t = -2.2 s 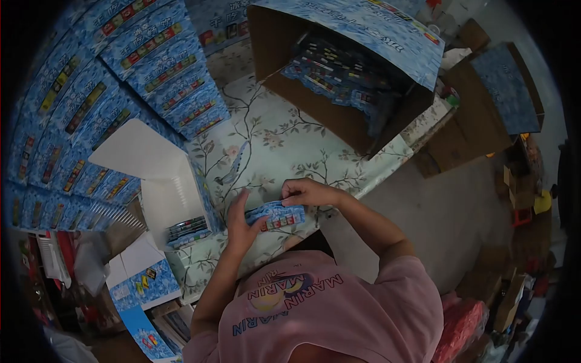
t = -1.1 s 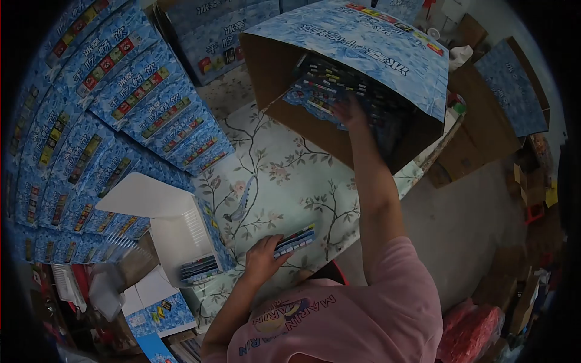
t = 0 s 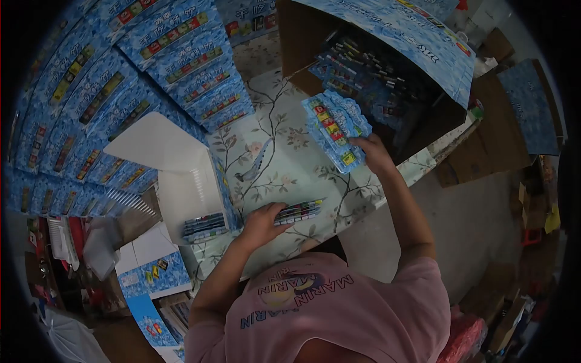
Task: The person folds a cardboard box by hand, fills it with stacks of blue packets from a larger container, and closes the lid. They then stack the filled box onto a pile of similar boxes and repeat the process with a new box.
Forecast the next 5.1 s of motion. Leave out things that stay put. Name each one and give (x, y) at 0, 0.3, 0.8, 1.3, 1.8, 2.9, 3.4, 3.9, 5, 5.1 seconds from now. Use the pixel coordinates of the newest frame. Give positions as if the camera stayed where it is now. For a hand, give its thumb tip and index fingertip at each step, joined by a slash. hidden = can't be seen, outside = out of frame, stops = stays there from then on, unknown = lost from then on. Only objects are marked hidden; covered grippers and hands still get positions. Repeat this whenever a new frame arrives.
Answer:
stack of blue packets: (298, 212) (292, 224) (297, 213) (287, 208) (169, 184) (197, 201) stops
bunch of blue packets: (336, 130) (296, 199) (297, 196) hidden hidden hidden hidden hidden hidden hidden
stack of blue packets: hidden hidden hidden hidden hidden hidden hidden (362, 100) (296, 198) (295, 200)
left hand: (289, 225)/(285, 207) (283, 231)/(271, 201) (293, 227)/(266, 181) (292, 223)/(261, 181) (200, 223)/(198, 221) (198, 226)/(197, 219) (264, 219)/(264, 207) (279, 214)/(280, 202) (286, 207)/(264, 178) (286, 208)/(269, 181)
right hand: (350, 138)/(346, 130) (316, 192)/(310, 181) (320, 191)/(311, 182) (309, 224)/(301, 186) (198, 208)/(194, 164) (265, 119)/(266, 110) (381, 76)/(389, 76) (371, 110)/(377, 109) (310, 187)/(307, 171) (309, 182)/(305, 170)

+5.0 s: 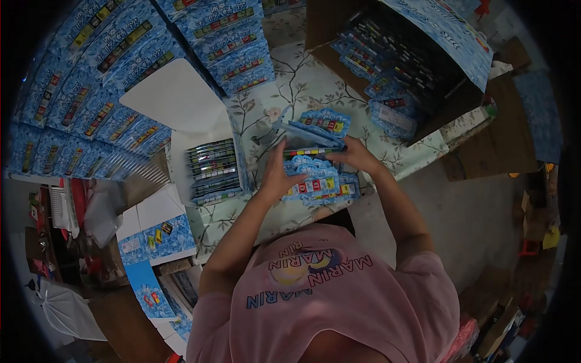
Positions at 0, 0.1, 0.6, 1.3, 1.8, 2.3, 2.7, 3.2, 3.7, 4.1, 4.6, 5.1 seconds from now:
blue cardboard display box: (209, 159) (209, 159) (209, 159) (209, 159) (209, 159) (209, 159) (209, 159) (209, 159) (209, 159) (210, 156) (249, 169) (251, 169)
stack of blue packets: (313, 163) (313, 165) (308, 172) (306, 181) (298, 188) (298, 196) (297, 200) (291, 190) (157, 136) (213, 164) stops
left hand: (303, 172)/(283, 141) (303, 174)/(287, 145) (288, 148)/(284, 140) (284, 196)/(279, 189) (284, 198)/(277, 192) (297, 209)/(271, 171) (295, 212)/(266, 175) (297, 200)/(274, 167) (211, 157)/(202, 148) (184, 166)/(175, 158) (210, 185)/(199, 163) (218, 183)/(205, 168)
right hand: (328, 154)/(326, 139) (328, 149)/(324, 138) (341, 183)/(345, 166) (332, 159)/(337, 150) (312, 174)/(314, 167) (305, 179)/(302, 162) (297, 157)/(299, 148) (315, 199)/(313, 167) (202, 138)/(196, 106) (231, 146)/(245, 145) (279, 153)/(293, 155) (245, 146)/(250, 141)

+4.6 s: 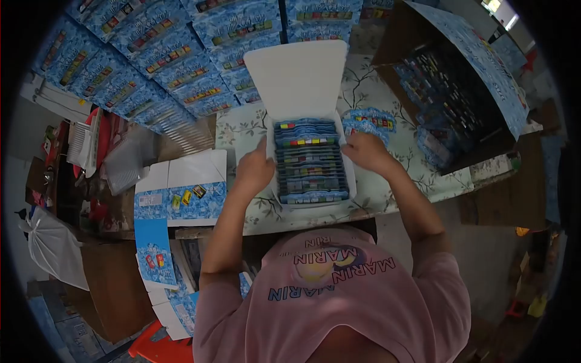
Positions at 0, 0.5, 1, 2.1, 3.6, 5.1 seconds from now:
left hand: (268, 158)/(261, 135) (275, 159)/(264, 142) (323, 162)/(312, 129) (318, 173)/(299, 141) (314, 166)/(301, 140) (299, 155)/(265, 138)
right hand: (343, 147)/(353, 153) (312, 132)/(318, 129) (392, 128)/(395, 126) (381, 130)/(388, 130) (328, 125)/(326, 118) (324, 159)/(335, 138)

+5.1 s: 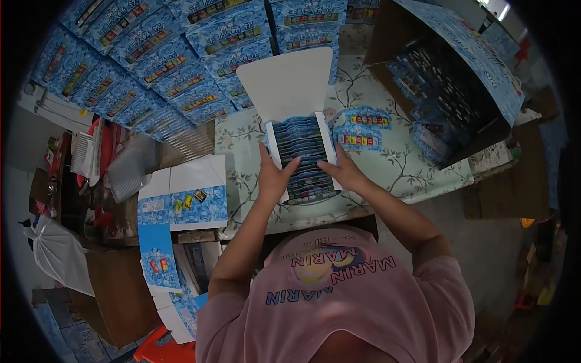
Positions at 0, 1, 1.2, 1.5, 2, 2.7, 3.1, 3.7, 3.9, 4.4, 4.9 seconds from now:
blue cardboard display box: (302, 152) (302, 157) (303, 158) (304, 158) (384, 15) hidden hidden hidden hidden hidden hidden
blue cardboard display box: (180, 206) (180, 206) (180, 206) (180, 206) (180, 206) (180, 206) (180, 206) (178, 212) (185, 210) (194, 209) (192, 205)
left hand: (294, 155)/(261, 141) (296, 201)/(298, 179) (295, 207)/(299, 186) (298, 206)/(278, 171) (340, 127)/(277, 33) unknown
right hand: (319, 159)/(330, 137) (325, 196)/(317, 175) (328, 203)/(320, 186) (332, 187)/(333, 163) (455, 98)/(449, 45) unknown

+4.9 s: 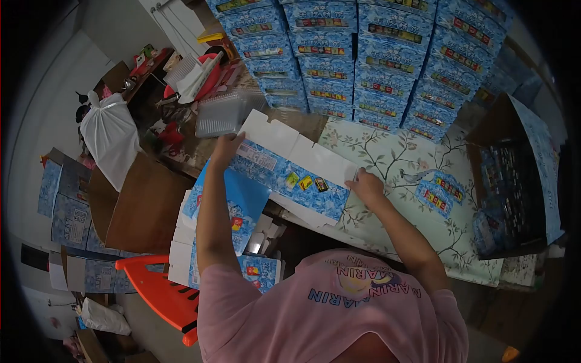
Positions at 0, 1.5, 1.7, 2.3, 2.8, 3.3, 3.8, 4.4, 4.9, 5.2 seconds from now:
blue cardboard display box: (275, 174) (395, 189) (392, 188) (405, 198) (394, 194) (420, 194) (402, 180) (398, 183) (387, 174) (387, 174)
clear ribbed plastic tray: (295, 122) (295, 122) (295, 122) (295, 122) (295, 122) (295, 122) (295, 122) (295, 111) (383, 179) (388, 186)
left hand: (246, 135)/(243, 138) (397, 195)/(397, 184) (411, 207)/(400, 207) (401, 162)/(411, 157) (380, 170)/(374, 153) (373, 154)/(392, 147) (382, 207)/(384, 202) (325, 124)/(321, 130) (406, 189)/(398, 189) (415, 181)/(404, 186)
right hand: (346, 180)/(357, 177) (435, 223)/(435, 214) (433, 232)/(449, 215) (435, 216)/(436, 203) (406, 198)/(404, 180) (443, 228)/(453, 201) (432, 220)/(430, 214) (425, 186)/(428, 176) (444, 184)/(453, 177) (438, 200)/(447, 198)

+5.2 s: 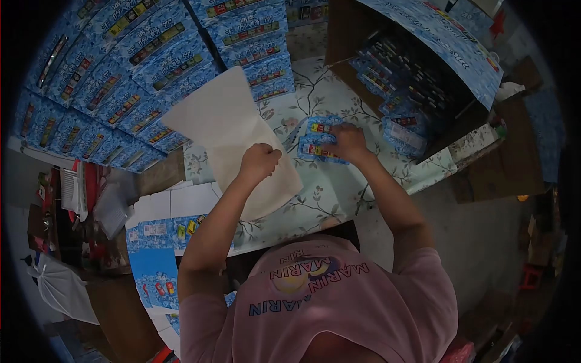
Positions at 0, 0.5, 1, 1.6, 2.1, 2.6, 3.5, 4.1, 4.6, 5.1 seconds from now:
blue cardboard display box: (252, 163) (246, 159) (227, 149) stops
small stack of blue packets: (322, 141) (330, 131) (336, 135) (331, 130) (333, 162) (338, 177) (335, 176) (313, 185) (314, 199) (316, 203)
bunch of blue packets: hidden hidden hidden hidden hidden hidden hidden (394, 146) (335, 155) (321, 175)
clear ribbed plastic tray: (257, 177) (235, 161) stops
pile of flat blue box blanks: (171, 233) (171, 233) (167, 234) (153, 240) (161, 234) stops
left hand: (279, 153)/(274, 164) (266, 211)/(264, 197) (236, 224)/(208, 202) (196, 217)/(166, 213) (308, 198)/(302, 176) (314, 188)/(312, 174) (313, 188)/(310, 174) (294, 191)/(292, 180) (299, 201)/(301, 181) (309, 206)/(285, 157)
right hand: (325, 146)/(335, 135) (331, 127)/(337, 120) (345, 130)/(342, 129) (343, 126)/(341, 123) (342, 163)/(342, 158) (425, 107)/(421, 105) (438, 102)/(433, 96) (396, 151)/(396, 149) (347, 173)/(354, 153) (336, 183)/(336, 163)

